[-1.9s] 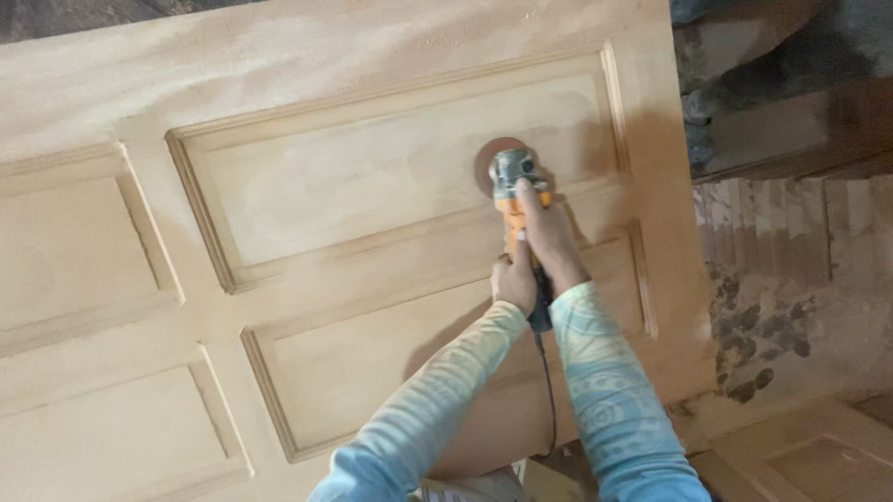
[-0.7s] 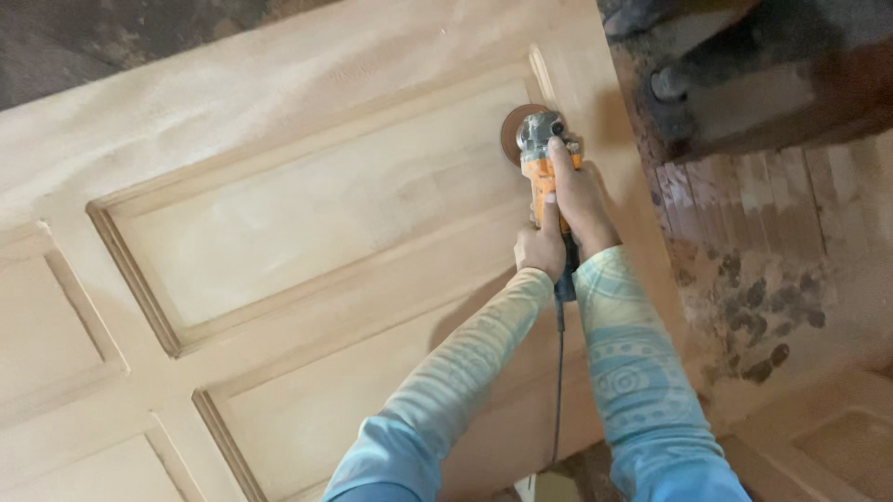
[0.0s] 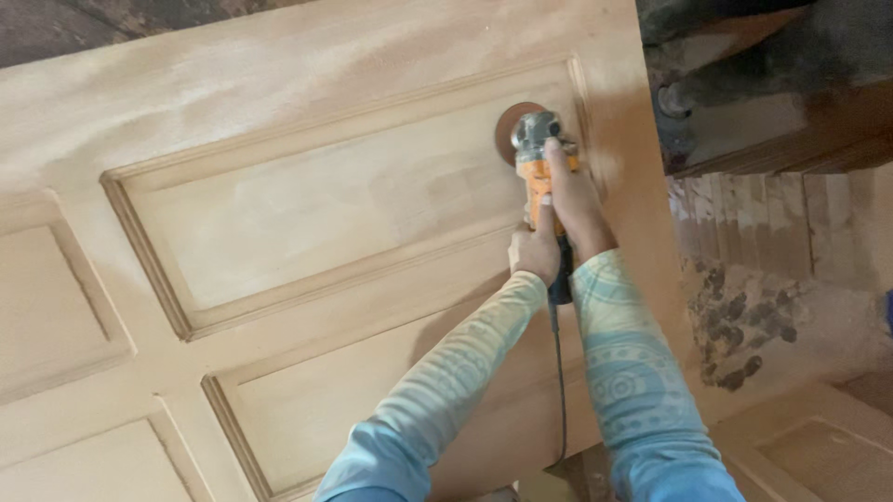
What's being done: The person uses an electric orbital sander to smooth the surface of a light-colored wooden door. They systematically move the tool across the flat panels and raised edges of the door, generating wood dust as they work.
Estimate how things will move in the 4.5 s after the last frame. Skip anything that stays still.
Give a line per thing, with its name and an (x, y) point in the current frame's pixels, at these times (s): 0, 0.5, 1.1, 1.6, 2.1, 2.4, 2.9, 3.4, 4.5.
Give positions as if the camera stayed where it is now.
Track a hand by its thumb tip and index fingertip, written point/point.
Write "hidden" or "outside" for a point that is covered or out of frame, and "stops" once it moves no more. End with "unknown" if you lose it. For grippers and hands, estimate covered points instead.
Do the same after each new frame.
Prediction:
orange and grey corded disc sander: (541, 190) (467, 216) (565, 158) (541, 196) (418, 233) (495, 224) (488, 240) (368, 283) (583, 215)
left hand: (548, 198)/(539, 226) (477, 233)/(497, 243) (573, 169)/(560, 197) (545, 211)/(538, 242) (427, 258)/(459, 267) (513, 251)/(509, 244) (494, 254)/(499, 276) (377, 302)/(414, 307) (592, 228)/(578, 255)
right hand: (552, 140)/(539, 165) (461, 190)/(473, 186) (575, 107)/(563, 144) (553, 156)/(528, 191) (400, 213)/(420, 214) (492, 198)/(503, 222) (492, 202)/(477, 225) (345, 263)/(366, 263) (603, 171)/(575, 199)

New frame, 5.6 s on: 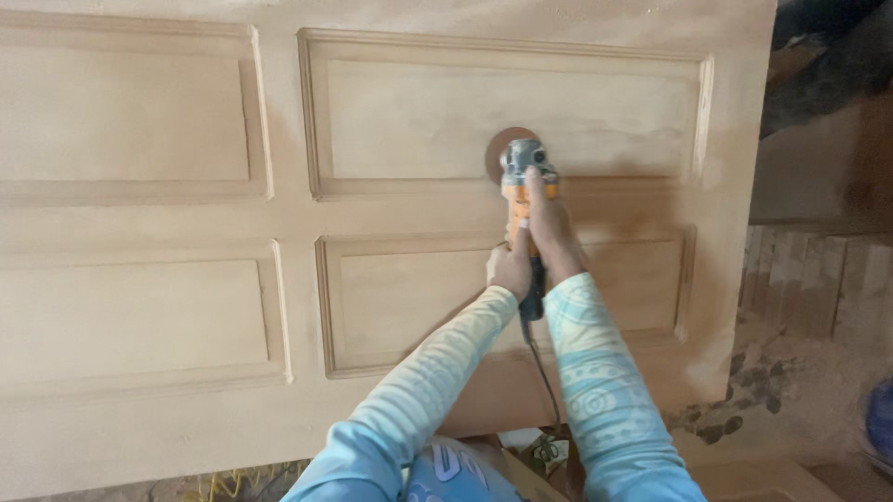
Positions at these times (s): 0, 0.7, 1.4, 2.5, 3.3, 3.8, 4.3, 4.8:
orange and grey corded disc sander: (525, 206) (580, 193) (679, 136) (444, 153) (363, 284) (423, 267) (652, 251) (687, 249)
left hand: (523, 229)/(525, 243) (584, 212)/(576, 236) (690, 152)/(660, 185) (442, 176)/(457, 200) (337, 308)/(393, 300) (402, 296)/(442, 281) (625, 262)/(642, 297) (673, 254)/(658, 280)
right hand: (534, 170)/(514, 200) (596, 161)/(583, 182) (718, 93)/(687, 121) (430, 112)/(437, 148) (339, 312)/(355, 302) (414, 289)/(428, 280) (653, 259)/(647, 252) (674, 252)/(674, 241)

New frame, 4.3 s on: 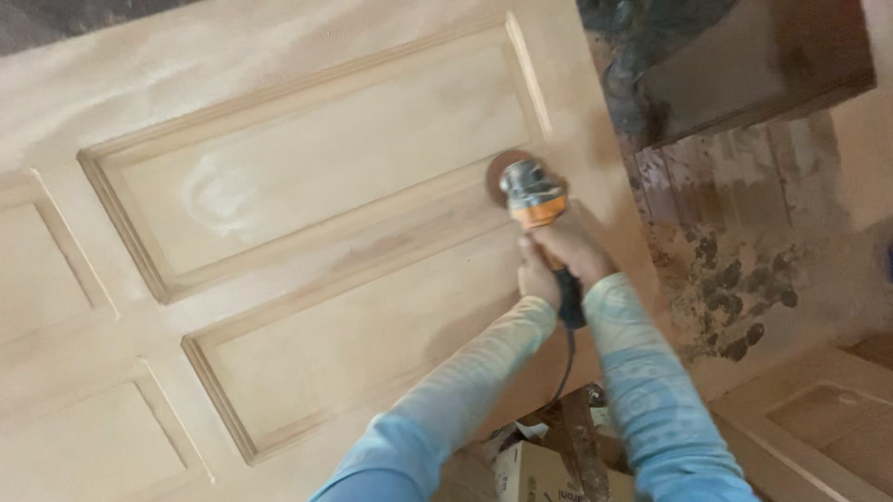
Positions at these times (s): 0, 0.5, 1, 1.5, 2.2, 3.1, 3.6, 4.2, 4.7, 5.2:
orange and grey corded disc sander: (540, 220) (569, 207) (497, 243) (388, 278) (246, 330) (526, 223) (579, 218) (437, 270) (298, 317) (321, 298)
left hand: (523, 239)/(559, 264) (552, 219)/(563, 244) (476, 258)/(502, 275) (369, 301)/(424, 317) (241, 360)/(308, 336) (505, 240)/(541, 260) (562, 228)/(570, 263) (421, 289)/(459, 303) (284, 347)/(343, 326) (306, 334)/(356, 305)
right hand: (533, 231)/(528, 225) (555, 216)/(552, 204) (475, 257)/(475, 250) (368, 293)/(364, 279) (200, 366)/(220, 347) (510, 232)/(509, 225) (562, 229)/(559, 221) (413, 287)/(408, 274) (260, 347)/(274, 334) (304, 322)/(323, 303)

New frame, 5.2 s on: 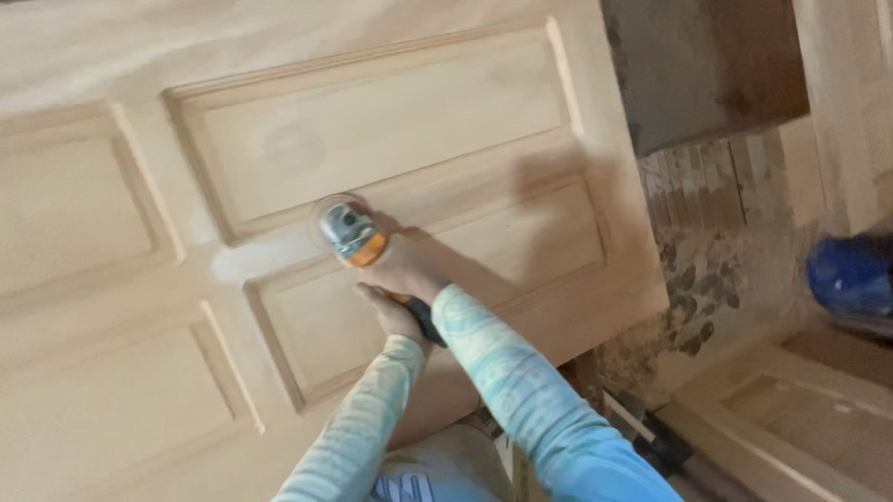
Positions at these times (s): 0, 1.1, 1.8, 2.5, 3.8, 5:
orange and grey corded disc sander: (373, 257) (430, 230) (228, 297) (254, 305) (287, 300) (201, 313)
left hand: (359, 289)/(396, 270) (417, 252)/(452, 274) (204, 328)/(276, 326) (228, 336)/(275, 307) (261, 325)/(321, 341) (197, 336)/(262, 340)
right hand: (363, 275)/(375, 261) (415, 244)/(413, 233) (205, 314)/(213, 306) (229, 323)/(245, 311) (262, 316)/(269, 308) (167, 345)/(168, 343)

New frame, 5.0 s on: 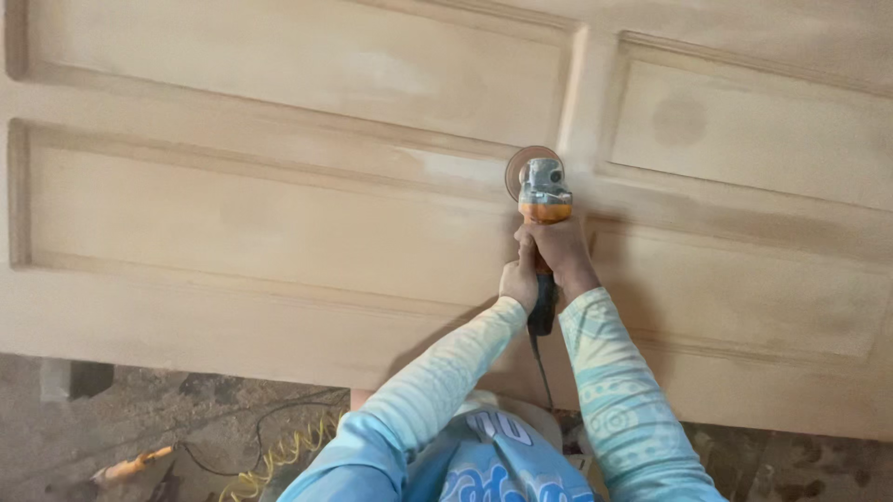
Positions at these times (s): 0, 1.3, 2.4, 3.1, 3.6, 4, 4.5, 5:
orange and grey corded disc sander: (544, 220) (459, 223) (470, 218) (272, 179) (372, 203) (542, 236) (387, 193) (201, 151)
left hand: (525, 236)/(549, 265) (439, 241)/(472, 268) (449, 232)/(478, 270) (245, 204)/(304, 203) (352, 220)/(398, 247) (526, 243)/(512, 278) (371, 208)/(406, 252) (201, 175)/(258, 214)
right hand: (523, 232)/(524, 231) (440, 230)/(453, 227) (443, 224)/(448, 222) (244, 182)/(263, 182) (343, 209)/(352, 205) (517, 235)/(519, 232) (357, 200)/(362, 189) (146, 161)/(151, 150)

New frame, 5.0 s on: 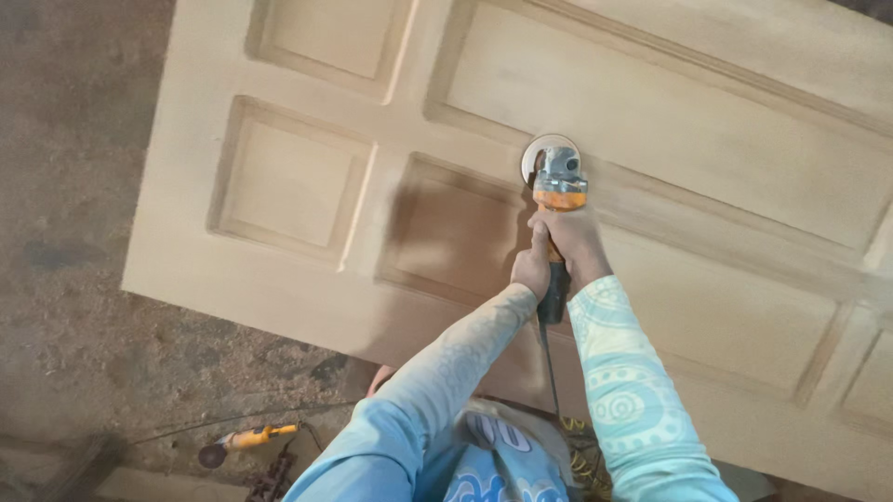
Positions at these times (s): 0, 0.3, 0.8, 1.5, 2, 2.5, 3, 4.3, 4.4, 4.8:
orange and grey corded disc sander: (558, 209) (498, 193) (467, 188) (674, 269) (560, 222) (483, 194) (443, 176) (371, 156) (367, 156) (581, 222)
left hand: (540, 227)/(551, 261) (482, 213)/(502, 250) (445, 208)/(486, 222) (653, 278)/(619, 310) (541, 234)/(550, 276) (467, 213)/(483, 253) (424, 202)/(467, 215) (347, 178)/(390, 168) (351, 185)/(399, 188) (563, 235)/(554, 270)
right hand: (535, 218)/(540, 209) (472, 203)/(476, 197) (448, 200)/(456, 197) (647, 265)/(651, 264) (533, 224)/(537, 223) (454, 202)/(459, 198) (425, 191)/(436, 190) (346, 167)/(354, 167) (341, 171)/(349, 165) (552, 228)/(556, 226)

